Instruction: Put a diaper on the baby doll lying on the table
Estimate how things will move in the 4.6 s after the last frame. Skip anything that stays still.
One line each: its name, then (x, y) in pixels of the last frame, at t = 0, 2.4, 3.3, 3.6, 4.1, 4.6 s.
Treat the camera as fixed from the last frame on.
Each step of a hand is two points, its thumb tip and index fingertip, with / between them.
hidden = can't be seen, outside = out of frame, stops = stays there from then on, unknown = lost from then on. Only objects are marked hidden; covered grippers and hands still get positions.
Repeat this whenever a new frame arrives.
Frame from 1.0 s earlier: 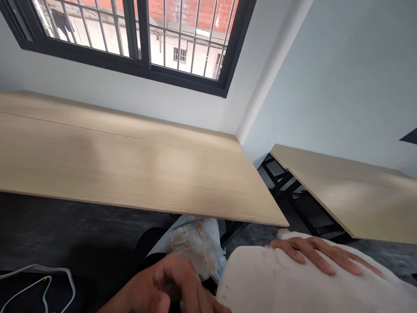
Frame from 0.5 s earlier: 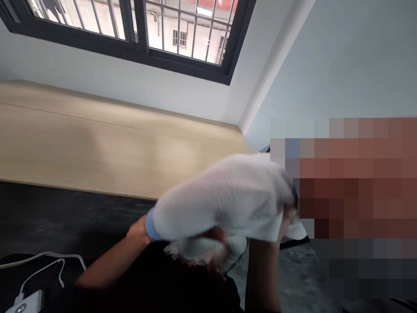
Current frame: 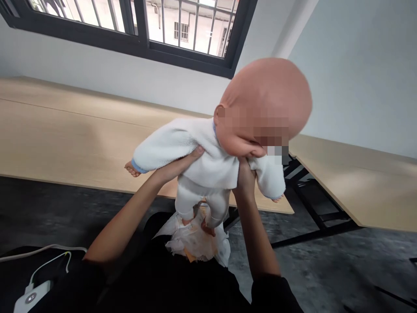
baby doll in white outfit: (215, 161) (200, 155) (201, 150) stops
left hand: (204, 145)/(208, 137) (183, 144)/(180, 158) (185, 211)/(185, 190) (184, 208)/(185, 189) (178, 218)/(175, 215) (183, 236)/(195, 219)
right hand: (236, 151)/(240, 147) (215, 160)/(216, 160) (206, 212)/(212, 193) (204, 209)/(210, 191) (217, 220)/(221, 213) (211, 240)/(203, 239)

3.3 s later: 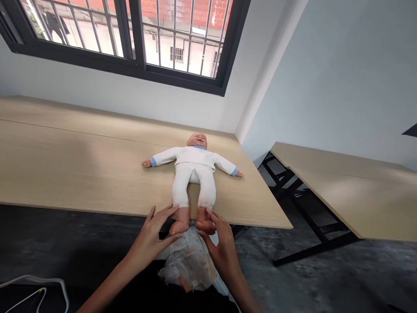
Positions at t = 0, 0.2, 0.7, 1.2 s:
left hand: (179, 232)/(179, 208) (178, 229)/(179, 208) (171, 241)/(168, 237) (178, 261)/(191, 240)
right hand: (202, 233)/(207, 211) (199, 229)/(205, 209) (213, 241)/(217, 232) (208, 264)/(200, 263)

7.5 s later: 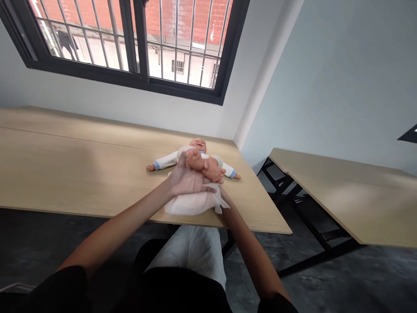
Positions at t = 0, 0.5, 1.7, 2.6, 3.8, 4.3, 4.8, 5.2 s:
white disposable diaper: hidden (183, 203) hidden (186, 200) (189, 210) (188, 204) (189, 187) (197, 184)
left hand: (192, 150)/(204, 169) (175, 194)/(186, 210) (196, 158)/(202, 176) (177, 212)/(184, 229) (162, 211)/(154, 191) (162, 212)/(159, 194) (169, 225)/(170, 207) (171, 231)/(172, 210)

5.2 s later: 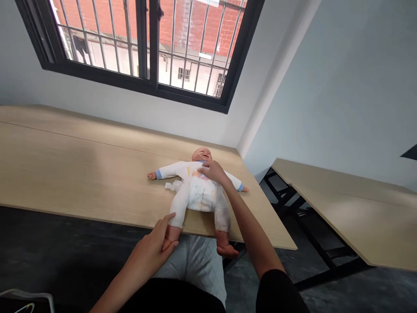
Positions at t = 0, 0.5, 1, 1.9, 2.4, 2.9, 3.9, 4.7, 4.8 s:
white disposable diaper: (201, 191) (200, 186) (199, 193) (196, 188) (191, 187) stops
left hand: (174, 240)/(175, 217) (202, 209)/(206, 192) (192, 186)/(190, 178) (212, 215)/(223, 201) (200, 198)/(212, 195) (197, 198)/(212, 192) (199, 200)/(212, 192) (202, 206)/(218, 201) (202, 206)/(219, 201)
right hand: (198, 168)/(200, 170) (214, 171)/(210, 172) (214, 184)/(212, 178) (226, 205)/(224, 201) (217, 201)/(214, 196) unknown

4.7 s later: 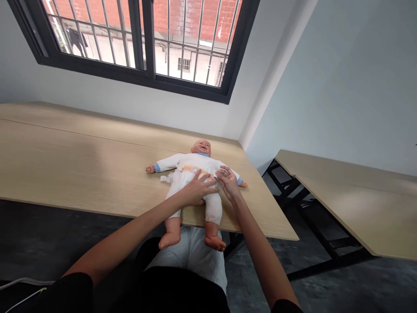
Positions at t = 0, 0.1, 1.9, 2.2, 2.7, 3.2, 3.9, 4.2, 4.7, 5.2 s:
white disposable diaper: (192, 181) (192, 181) (194, 184) stops
right hand: (216, 174)/(220, 168) (216, 174)/(219, 167) (218, 171)/(215, 172) (213, 169)/(210, 170) (171, 183)/(176, 176) (179, 184)/(180, 157) (225, 166)/(224, 166) (206, 171)/(212, 166) (207, 173)/(213, 167) (206, 202)/(208, 201)

